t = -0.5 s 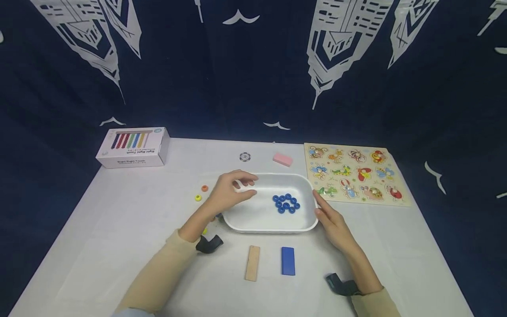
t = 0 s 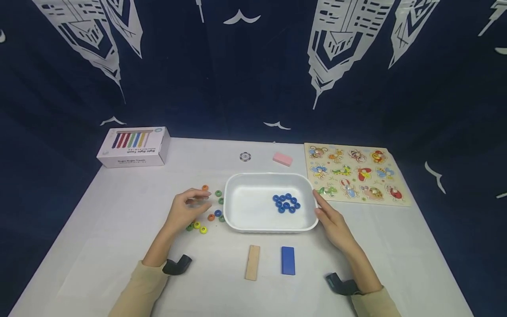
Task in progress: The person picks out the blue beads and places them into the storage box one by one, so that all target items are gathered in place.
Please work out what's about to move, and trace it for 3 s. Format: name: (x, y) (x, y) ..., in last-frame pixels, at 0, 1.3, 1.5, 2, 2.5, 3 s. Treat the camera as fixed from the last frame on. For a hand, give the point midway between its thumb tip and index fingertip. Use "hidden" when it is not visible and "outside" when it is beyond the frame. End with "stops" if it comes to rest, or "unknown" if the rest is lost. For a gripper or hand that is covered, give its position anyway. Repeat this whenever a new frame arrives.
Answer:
blue bead: (218, 213) (216, 193) (229, 187) (265, 194) (272, 202) (274, 204)
left hand: (216, 200) (222, 195) (235, 189) (271, 196) (278, 204) (278, 206)

